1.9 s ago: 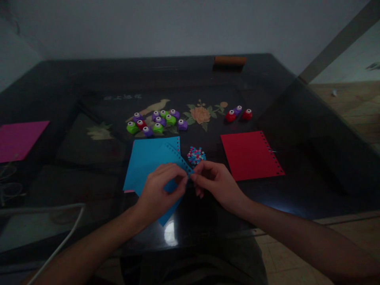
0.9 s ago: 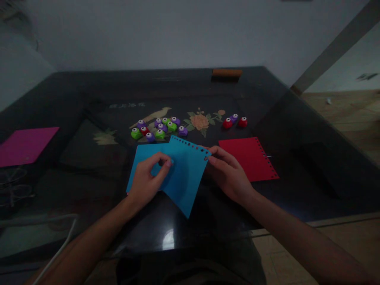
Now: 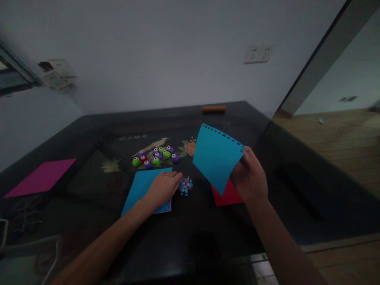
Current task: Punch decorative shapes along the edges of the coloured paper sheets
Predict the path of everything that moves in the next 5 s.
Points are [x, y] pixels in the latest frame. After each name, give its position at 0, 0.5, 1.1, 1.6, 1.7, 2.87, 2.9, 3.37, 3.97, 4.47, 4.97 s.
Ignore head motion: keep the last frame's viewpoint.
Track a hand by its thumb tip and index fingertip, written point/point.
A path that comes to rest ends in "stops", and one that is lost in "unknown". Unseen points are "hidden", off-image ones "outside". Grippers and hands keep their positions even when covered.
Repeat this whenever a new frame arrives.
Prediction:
blue perforated paper sheet: [217, 156] [213, 159] [180, 159] [177, 159] [177, 160] [179, 163] [179, 163] [181, 165] [188, 173] [195, 178] [206, 174]
left hand: [181, 181]/[180, 183] [185, 181]/[189, 192] [171, 169]/[168, 176] [167, 167]/[160, 178] [168, 167]/[162, 177] [168, 168]/[163, 177] [168, 168]/[163, 175] [169, 169]/[168, 174] [176, 174]/[173, 179] [180, 175]/[176, 181] [190, 169]/[189, 173]
right hand: [242, 151]/[242, 154] [237, 155]/[236, 159] [212, 163]/[212, 165] [208, 163]/[211, 163] [206, 164]/[209, 164] [202, 169]/[206, 176] [202, 169]/[206, 176] [202, 174]/[203, 175] [205, 169]/[210, 172] [208, 164]/[209, 162] [222, 161]/[222, 161]

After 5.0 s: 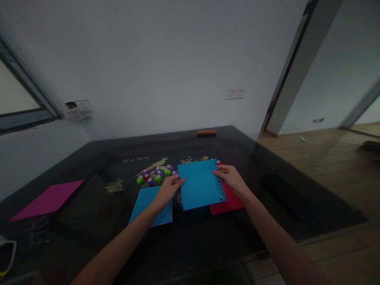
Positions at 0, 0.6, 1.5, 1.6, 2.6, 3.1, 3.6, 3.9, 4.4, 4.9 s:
blue perforated paper sheet: [201, 184] [229, 184] [224, 190] stops
left hand: [188, 179]/[187, 184] [203, 188]/[206, 177] [202, 200]/[213, 194] [203, 201]/[213, 195] [208, 203]/[214, 196] [208, 203]/[214, 196] [208, 204]/[214, 197] [208, 203]/[214, 196] [197, 193]/[205, 186] [147, 190]/[151, 184]
right hand: [212, 172]/[213, 172] [238, 175]/[239, 174] [230, 180]/[231, 178] [230, 180]/[231, 178] [231, 180]/[231, 178] [234, 178]/[235, 174] [235, 181]/[235, 176] [236, 182]/[235, 176] [235, 179]/[236, 175] [201, 178]/[199, 177]

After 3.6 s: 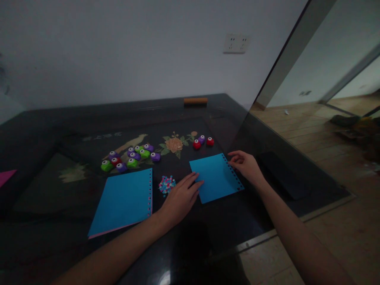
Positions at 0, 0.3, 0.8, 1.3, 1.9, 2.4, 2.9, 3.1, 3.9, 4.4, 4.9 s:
blue perforated paper sheet: [125, 199] [125, 199] [125, 199] [125, 199] [125, 199] [124, 200] [114, 191] [122, 182] [145, 178] [151, 181] [154, 184]
left hand: [197, 192]/[204, 183] [197, 191]/[204, 182] [184, 185]/[194, 175] [115, 181]/[121, 172] [129, 189]/[126, 171] [128, 190]/[124, 174] [105, 173]/[102, 161] [114, 178]/[119, 174] [136, 192]/[135, 208] [139, 196]/[138, 209] [141, 200]/[144, 215]
right hand: [229, 163]/[228, 156] [229, 163]/[228, 156] [229, 160]/[230, 155] [189, 163]/[186, 161] [145, 183]/[148, 168] [147, 181]/[148, 176] [141, 175]/[148, 176] [147, 168]/[154, 169] [175, 168]/[177, 184] [169, 185]/[174, 189] [169, 194]/[178, 194]

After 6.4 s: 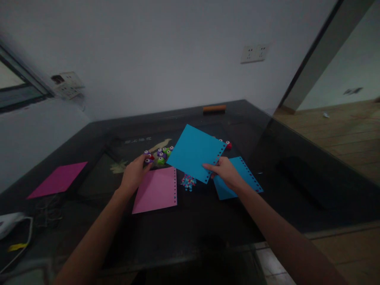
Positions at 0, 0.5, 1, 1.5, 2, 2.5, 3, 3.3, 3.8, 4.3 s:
blue perforated paper sheet: [197, 153] [199, 148] [198, 148] [197, 147] [194, 149] [185, 152] stops
purple craft punch: [148, 161] [189, 181] stops
left hand: [151, 164]/[151, 157] [188, 175]/[192, 178] [187, 179]/[191, 175] [191, 185]/[191, 180] [191, 187]/[190, 182] [190, 184]/[189, 184] [189, 183]/[189, 185] [190, 183]/[190, 185] stops
right hand: [202, 166]/[204, 164] [203, 163]/[205, 161] [198, 167]/[200, 168] [196, 168]/[203, 175] [196, 170]/[202, 176] [192, 173]/[198, 179] [190, 173]/[195, 178] stops

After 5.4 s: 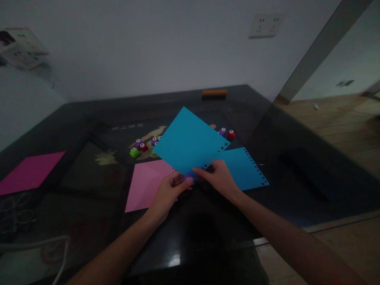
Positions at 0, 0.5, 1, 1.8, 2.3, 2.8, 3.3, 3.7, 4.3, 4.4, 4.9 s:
blue perforated paper sheet: [189, 142] [188, 142] [190, 140] [192, 139] [200, 136] [204, 133] [207, 131] [217, 126] [265, 113] [267, 111] [261, 113]
purple craft punch: [189, 178] [189, 177] [189, 177] [190, 176] [188, 175] [186, 176] [186, 172] [184, 173] [206, 149] [208, 141] [208, 131]
left hand: [193, 178]/[194, 172] [193, 178]/[194, 171] [193, 178]/[195, 172] [194, 180]/[192, 173] [191, 181]/[192, 168] [185, 181]/[192, 164] [187, 179]/[190, 164] [188, 173]/[189, 164] [212, 151]/[212, 146] [213, 144]/[213, 143] [212, 130]/[209, 126]
right hand: [193, 169]/[198, 175] [192, 170]/[198, 176] [193, 169]/[200, 176] [195, 165]/[200, 175] [199, 161]/[204, 172] [202, 158]/[207, 169] [207, 154]/[208, 161] [216, 148]/[216, 146] [260, 131]/[258, 134] [262, 131]/[258, 134] [261, 131]/[255, 134]

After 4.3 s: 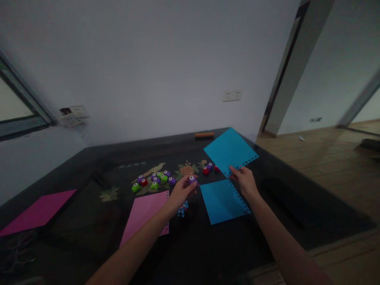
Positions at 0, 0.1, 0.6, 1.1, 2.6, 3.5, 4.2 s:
blue perforated paper sheet: [230, 152] [232, 150] [229, 151] [229, 152] [217, 179] [223, 194] [223, 197]
purple craft punch: [192, 180] [195, 174] [199, 165] [199, 167] stops
left hand: [196, 182]/[198, 178] [199, 176]/[200, 175] [201, 165]/[199, 161] [202, 170]/[200, 166] [208, 188]/[208, 191] [210, 206]/[210, 190] [211, 215]/[212, 195]
right hand: [229, 165]/[231, 167] [230, 165]/[231, 166] [231, 164]/[230, 167] [230, 165]/[230, 168] [230, 171]/[230, 168] [232, 183]/[231, 180] [232, 186]/[230, 181]

